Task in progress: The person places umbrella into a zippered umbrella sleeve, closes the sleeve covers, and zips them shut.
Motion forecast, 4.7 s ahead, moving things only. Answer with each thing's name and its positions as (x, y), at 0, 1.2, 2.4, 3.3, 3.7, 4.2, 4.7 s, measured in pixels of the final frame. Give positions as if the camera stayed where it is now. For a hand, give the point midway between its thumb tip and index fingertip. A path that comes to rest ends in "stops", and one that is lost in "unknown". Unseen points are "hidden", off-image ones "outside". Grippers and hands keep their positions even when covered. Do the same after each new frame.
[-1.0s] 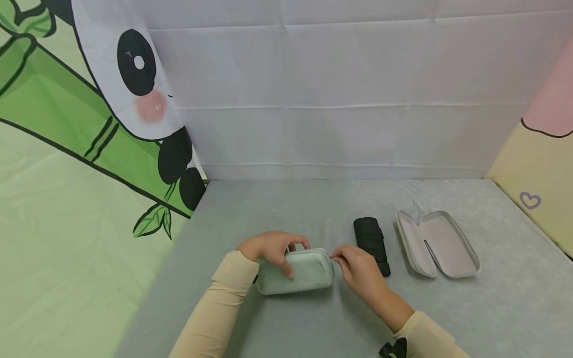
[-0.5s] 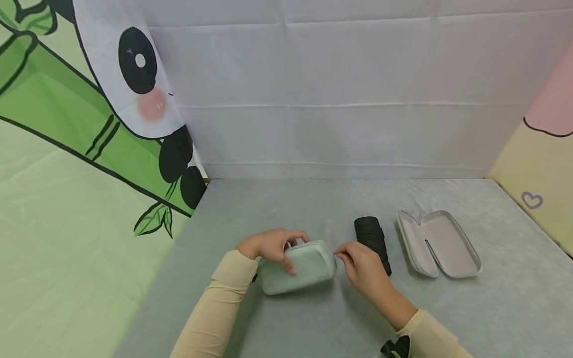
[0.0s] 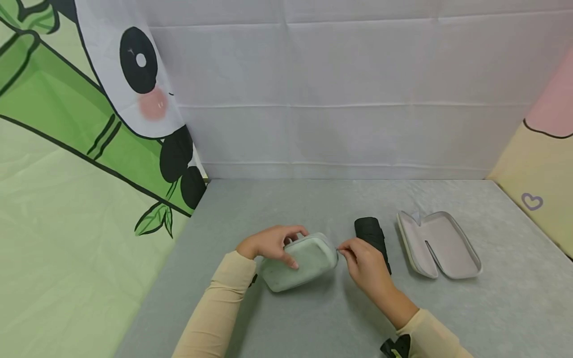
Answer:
mint green zippered case: (299, 262) (304, 261) (319, 263) (318, 267) (317, 265) stops
left hand: (297, 251) (296, 249) (310, 247) (306, 247) (305, 244) stops
right hand: (331, 251) (332, 255) (346, 245) (343, 248) (341, 249) (340, 251) (340, 254)

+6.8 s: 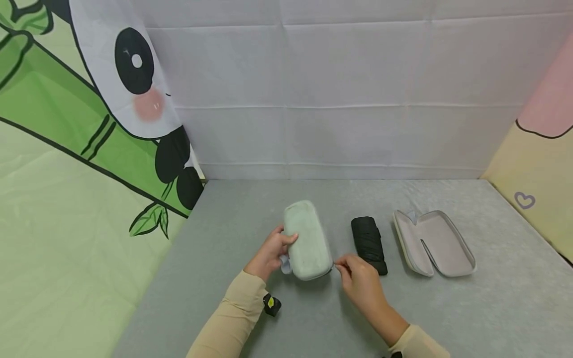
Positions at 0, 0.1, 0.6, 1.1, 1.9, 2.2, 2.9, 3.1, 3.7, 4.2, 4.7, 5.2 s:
mint green zippered case: (307, 241) (307, 241) (307, 237) (309, 234) (307, 228) (305, 227) (305, 226) (306, 226) (305, 228) (293, 241) (288, 250) (285, 252)
left hand: (288, 228) (287, 229) (287, 229) (288, 227) (287, 225) (287, 224) (286, 226) (287, 226) (283, 220) (275, 228) (271, 241) (304, 246)
right hand: (328, 265) (328, 266) (331, 261) (335, 255) (328, 255) (324, 255) (320, 253) (319, 254) (314, 260) (321, 260) (317, 264) (351, 265)

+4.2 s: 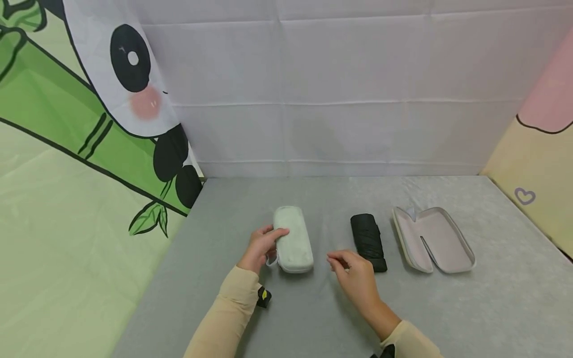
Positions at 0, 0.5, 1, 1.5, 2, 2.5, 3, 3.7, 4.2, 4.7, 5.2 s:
mint green zippered case: (293, 239) (287, 248) stops
left hand: (274, 226) (270, 239) (303, 245) (340, 241) (346, 230) (355, 237) (355, 237) (358, 237) (355, 234) (353, 225) (353, 226)
right hand: (320, 258) (316, 262) (350, 263) (376, 262) (382, 262) (382, 259) (383, 258) (386, 259) (391, 258) (411, 254) (469, 259)

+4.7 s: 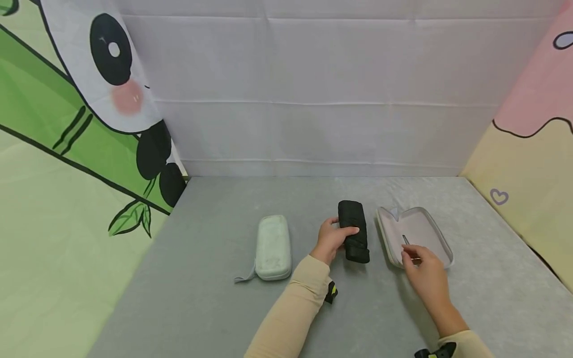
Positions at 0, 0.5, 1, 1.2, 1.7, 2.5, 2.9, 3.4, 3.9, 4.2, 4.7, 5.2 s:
black folded umbrella: (354, 232) (354, 231) (359, 232) (359, 232) (367, 228) (385, 228) (390, 230) (390, 236) stops
left hand: (341, 222) (341, 223) (345, 223) (345, 222) (353, 220) (371, 220) (377, 222) (378, 228) (379, 230) (379, 231) (375, 229) (374, 234)
right hand: (397, 248) (449, 252) (444, 254) (443, 254) (439, 251) stops

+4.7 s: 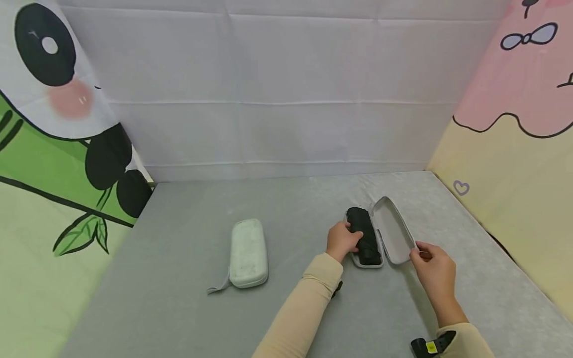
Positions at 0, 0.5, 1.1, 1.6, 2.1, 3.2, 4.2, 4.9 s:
pale pink zippered case: (382, 234) (383, 234) (381, 234) (377, 233) (371, 234) (364, 234) stops
right hand: (407, 245) (407, 245) (405, 243) (399, 242) (384, 240) (352, 254) (373, 244) (367, 245)

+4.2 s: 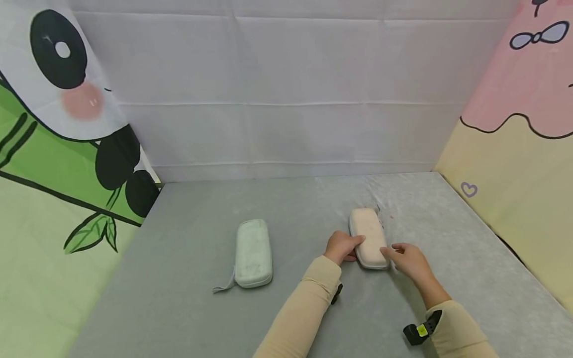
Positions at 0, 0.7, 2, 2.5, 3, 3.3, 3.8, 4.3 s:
pale pink zippered case: (369, 239) (368, 238) (358, 237) stops
right hand: (378, 246) (371, 247) (372, 226) (374, 226) (374, 229) (374, 230) (373, 233) (370, 235)

